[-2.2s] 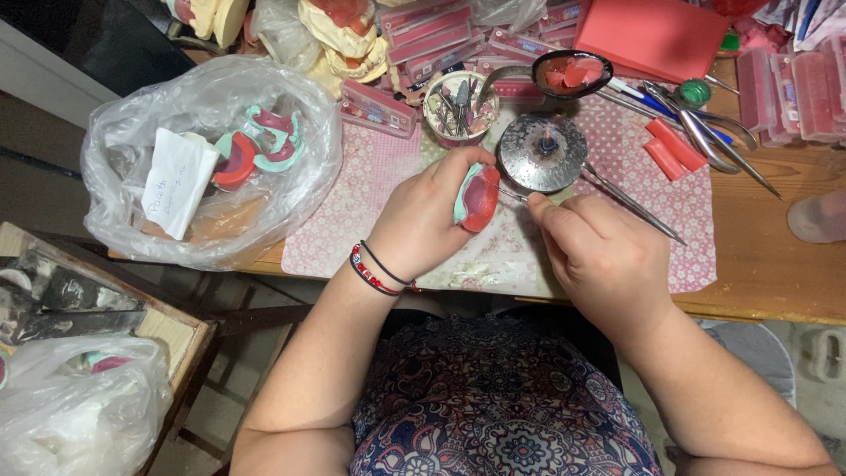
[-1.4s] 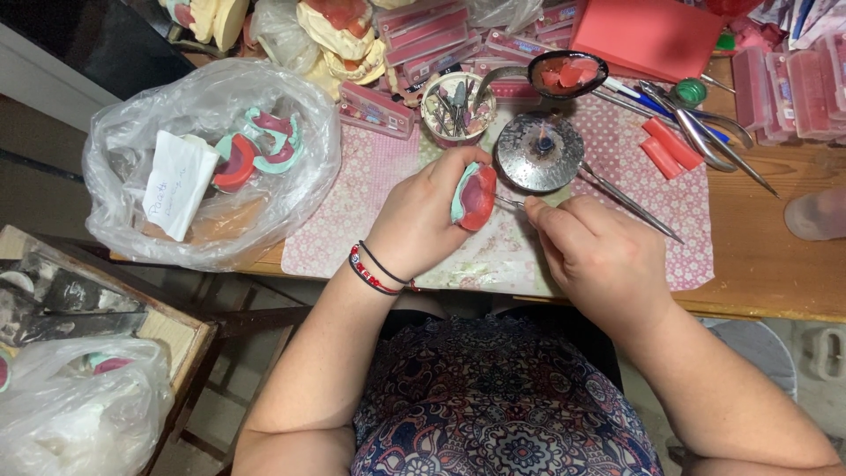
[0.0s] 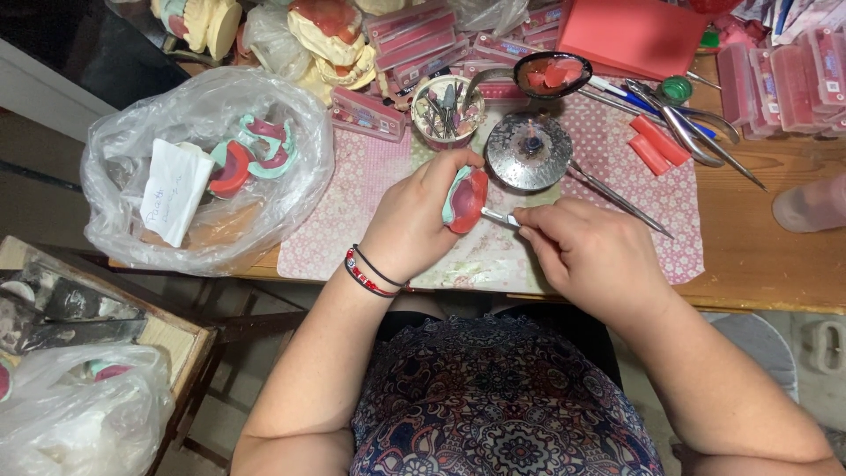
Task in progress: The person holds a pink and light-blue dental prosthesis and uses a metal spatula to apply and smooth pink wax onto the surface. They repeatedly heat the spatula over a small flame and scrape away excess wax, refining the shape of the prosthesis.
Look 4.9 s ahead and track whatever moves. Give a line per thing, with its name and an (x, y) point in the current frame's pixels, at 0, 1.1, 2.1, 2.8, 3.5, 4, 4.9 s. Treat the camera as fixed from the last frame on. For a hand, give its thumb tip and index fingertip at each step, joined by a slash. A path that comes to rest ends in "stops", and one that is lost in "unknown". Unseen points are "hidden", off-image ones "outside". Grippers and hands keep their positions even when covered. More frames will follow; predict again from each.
pink and light-blue dental prosthesis: (464, 200) (470, 201) (472, 197) (476, 195) (482, 184) (488, 197) (492, 206)
metal wax spatula: (508, 221) (505, 232) (521, 233) (672, 183) (813, 17) outside (553, 184)
left hand: (466, 217)/(480, 157) (452, 202)/(482, 159) (481, 218)/(491, 153) (502, 229)/(495, 145) (506, 220)/(493, 141) (508, 232)/(488, 154) (488, 242)/(509, 153)
right hand: (525, 228)/(522, 221) (523, 236)/(510, 230) (509, 242)/(503, 214) (622, 192)/(622, 174) (760, 12)/(797, 18) outside (578, 211)/(558, 184)

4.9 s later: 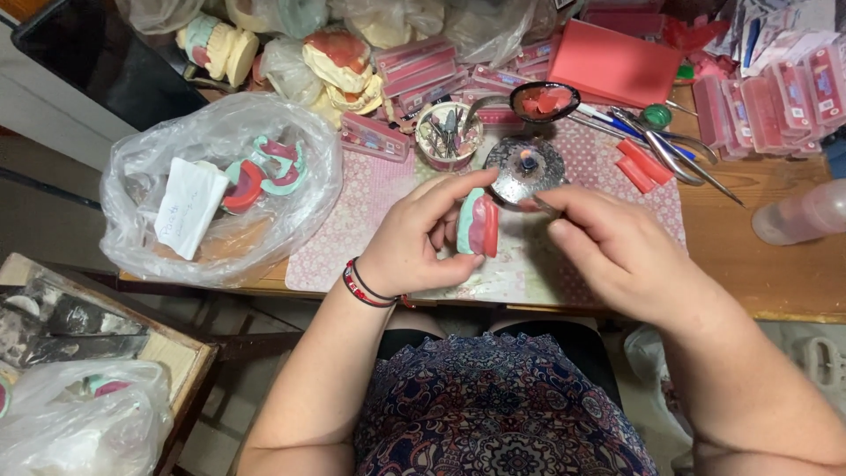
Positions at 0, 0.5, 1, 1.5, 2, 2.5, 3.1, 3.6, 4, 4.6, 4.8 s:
pink and light-blue dental prosthesis: (477, 223) (483, 234) (484, 236) (486, 238) (484, 235) (482, 232) (486, 224) (487, 220) (485, 216) (484, 212) (482, 210)
metal wax spatula: (531, 204) (512, 193) (512, 205) (511, 213) (513, 220) stops
left hand: (474, 256)/(491, 176) (481, 269)/(496, 190) (488, 267)/(497, 201) (483, 269)/(499, 207) (481, 267)/(495, 204) (480, 263)/(492, 201) (488, 258)/(490, 195) (493, 260)/(488, 195) (490, 251)/(484, 192) (489, 239)/(479, 190) (487, 233)/(477, 190)
right hand: (554, 227)/(537, 204) (494, 278)/(540, 219) (495, 279)/(543, 222) (497, 279)/(547, 232) (498, 270)/(549, 234) (498, 262)/(555, 242) (508, 262)/(550, 233) (508, 255)/(557, 238) (506, 249)/(560, 238) (500, 244)/(557, 236) (495, 242)/(556, 235)

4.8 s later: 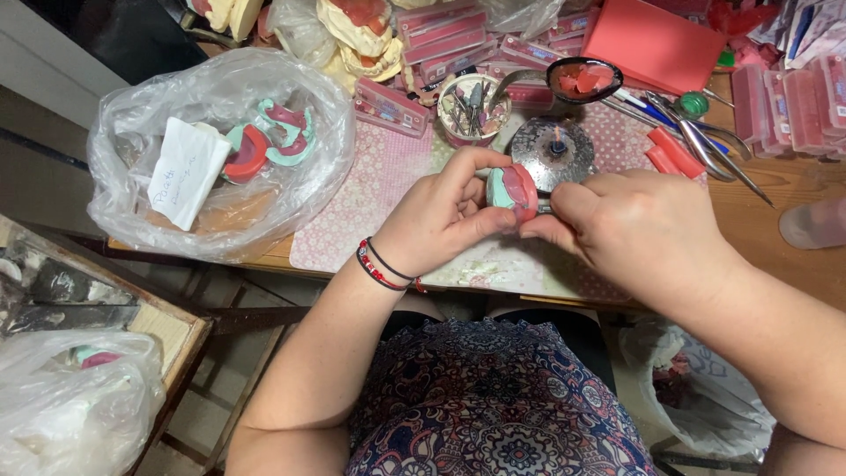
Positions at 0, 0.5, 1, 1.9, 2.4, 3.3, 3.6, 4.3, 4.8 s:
pink and light-blue dental prosthesis: (510, 192) (507, 193) (503, 192) (494, 180) (462, 150) (464, 156) stops
metal wax spatula: (545, 205) (537, 203) (530, 199) (551, 210) (585, 224) (615, 232) (643, 213) (605, 223) (758, 28)
thin pink wax strip: hidden hidden hidden (527, 183) (542, 220) (564, 223) (567, 218) (567, 218) (678, 8)
left hand: (514, 217)/(505, 171) (502, 198)/(496, 168) (496, 185)/(494, 169) (484, 172)/(487, 154) (449, 145)/(448, 124) (451, 153)/(450, 125) stops
right hand: (521, 227)/(586, 223) (506, 235)/(583, 219) (499, 235)/(578, 214) (523, 226)/(593, 222) (580, 228)/(639, 237) (612, 231)/(671, 256) (648, 224)/(692, 226) (617, 225)/(614, 215) (728, 38)/outside

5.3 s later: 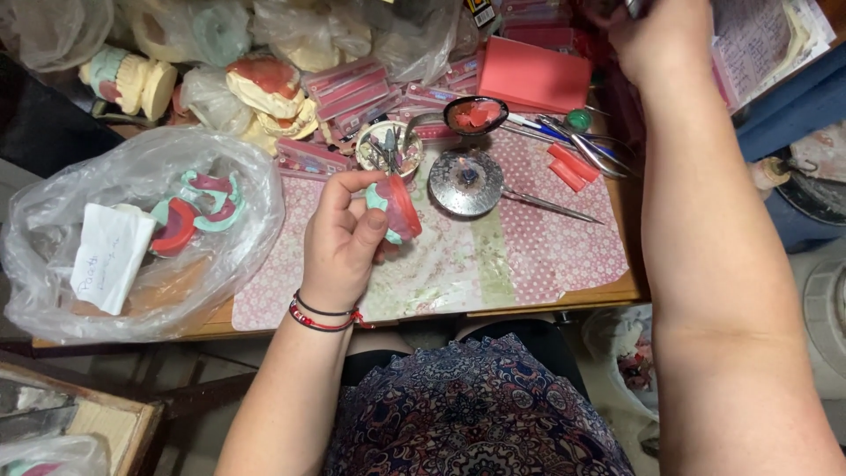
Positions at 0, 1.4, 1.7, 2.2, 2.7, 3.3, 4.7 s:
pink and light-blue dental prosthesis: (394, 209) (407, 217) (406, 217) (403, 209) (402, 208) (398, 203) (378, 176)
metal wax spatula: (634, 8) (432, 211) (431, 215) (434, 224) (432, 219) (433, 224) (528, 87)
left hand: (379, 212)/(379, 183) (392, 212)/(406, 190) (389, 209)/(402, 188) (384, 203)/(397, 184) (378, 200)/(397, 183) (371, 194)/(394, 180) (389, 206)/(350, 151)
right hand: (612, 14)/(632, 10) (413, 261)/(482, 216) (414, 258)/(474, 216) (416, 252)/(475, 222) (416, 250)/(475, 222) (416, 238)/(477, 231) (532, 114)/(530, 105)

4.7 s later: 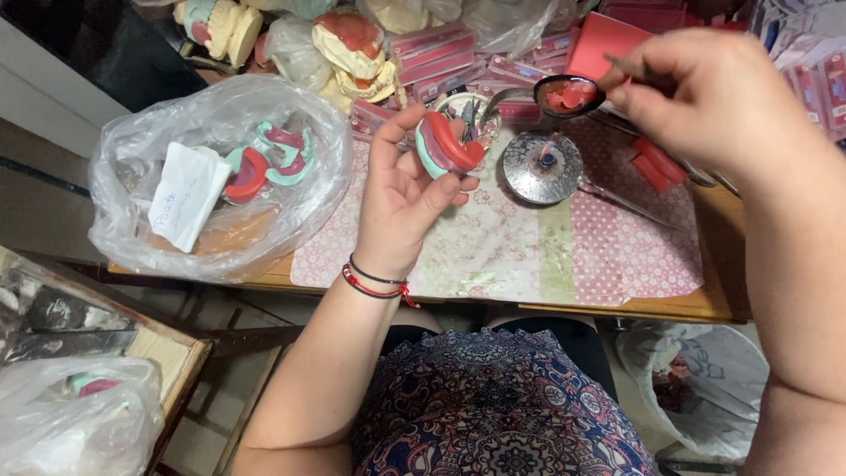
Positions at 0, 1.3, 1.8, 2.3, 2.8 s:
pink and light-blue dental prosthesis: (447, 145) (447, 166) (458, 170) (505, 213) (507, 222)
metal wax spatula: (621, 67) (623, 206) (566, 257) (655, 237) (655, 237)
left hand: (455, 179)/(421, 116) (468, 200)/(432, 125) (482, 199)/(446, 126) (517, 247)/(515, 163) (518, 262)/(518, 176)
right hand: (620, 99)/(617, 89) (636, 189)/(625, 170) (593, 263)/(592, 254) (529, 260)/(528, 219) (526, 262)/(526, 233)

